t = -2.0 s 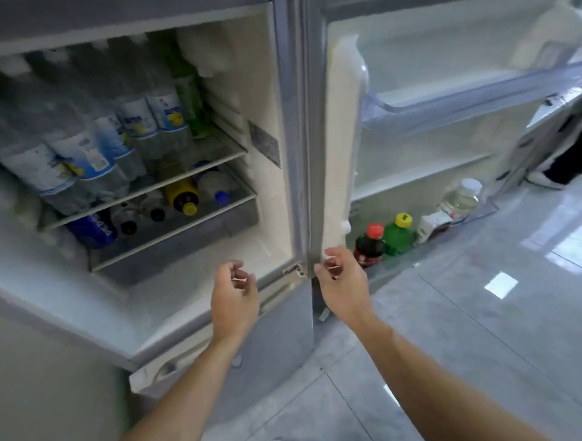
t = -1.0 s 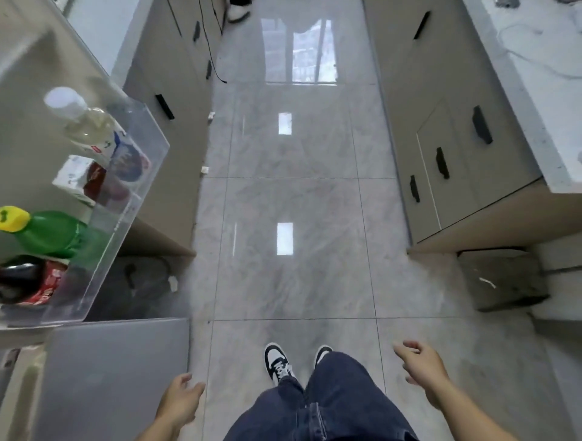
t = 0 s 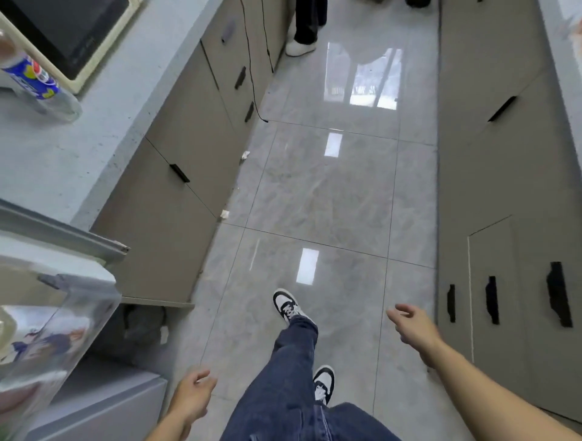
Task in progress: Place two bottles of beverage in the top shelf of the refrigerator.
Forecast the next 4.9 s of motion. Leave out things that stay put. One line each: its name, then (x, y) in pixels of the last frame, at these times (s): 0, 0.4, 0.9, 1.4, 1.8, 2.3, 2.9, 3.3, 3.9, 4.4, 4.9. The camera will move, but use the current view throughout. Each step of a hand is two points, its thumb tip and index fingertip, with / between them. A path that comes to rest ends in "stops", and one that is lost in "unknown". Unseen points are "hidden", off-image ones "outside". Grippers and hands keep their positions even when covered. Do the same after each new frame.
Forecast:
yellow-capped Fanta bottle with orange label: hidden outside outside outside outside outside outside (9, 112) (35, 122) (127, 215) (200, 431)
blue-capped Pepsi bottle with blue label: (33, 78) (33, 78) (33, 78) (33, 78) (33, 78) (29, 75) (60, 74) (68, 79) (99, 92) (140, 177) (159, 347)
left hand: (214, 379)/(210, 377) (207, 307)/(205, 308) (194, 239)/(193, 239) (139, 177)/(132, 177) outside outside outside (26, 92)/outside (43, 99)/(30, 111) (137, 188)/(114, 213) (195, 394)/outside
right hand: (386, 311)/(393, 309) (354, 249)/(361, 251) (309, 190)/(315, 190) (181, 110)/(184, 110) outside outside outside/(9, 25) (47, 73)/(35, 48) (85, 84)/(77, 75) (145, 172)/(124, 168) (183, 346)/(147, 362)

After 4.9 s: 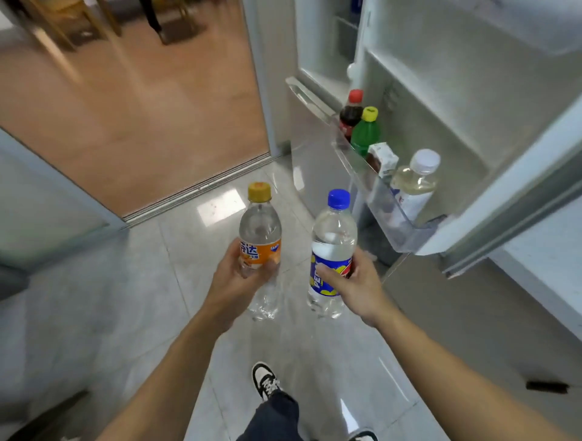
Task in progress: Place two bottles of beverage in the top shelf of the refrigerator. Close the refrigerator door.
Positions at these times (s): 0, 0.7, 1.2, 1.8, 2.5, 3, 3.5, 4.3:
yellow-capped Fanta bottle with orange label: (260, 251) (209, 129) (273, 39) outside outside outside stops
blue-capped Pepsi bottle with blue label: (332, 256) (265, 147) (315, 61) outside outside outside outside outside
left hand: (276, 261)/(264, 238) (220, 135)/(216, 122) (283, 48)/(282, 44) outside outside outside outside (320, 68)/(325, 57)
right hand: (317, 271)/(324, 247) (249, 151)/(258, 135) (301, 66)/(311, 52) outside outside outside outside (322, 89)/(323, 90)

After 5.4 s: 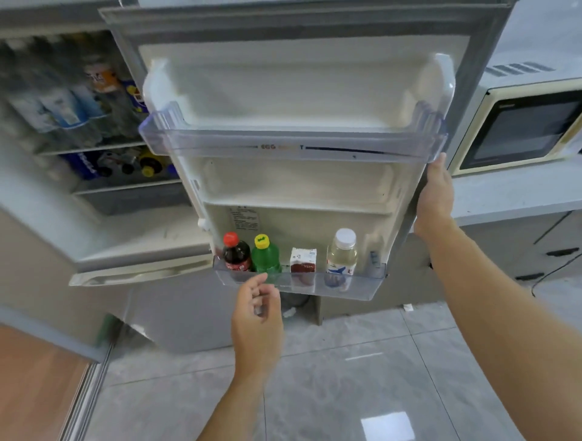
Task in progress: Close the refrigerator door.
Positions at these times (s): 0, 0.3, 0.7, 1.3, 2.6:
silver upper refrigerator door: (305, 164) (305, 192) (243, 242) (92, 231) (144, 166)
left hand: (274, 287)/(270, 277) (258, 335)/(256, 327) outside outside outside
right hand: (440, 153)/(418, 166) (442, 228)/(423, 232) (266, 419)/(282, 411) outside (3, 203)/(17, 162)

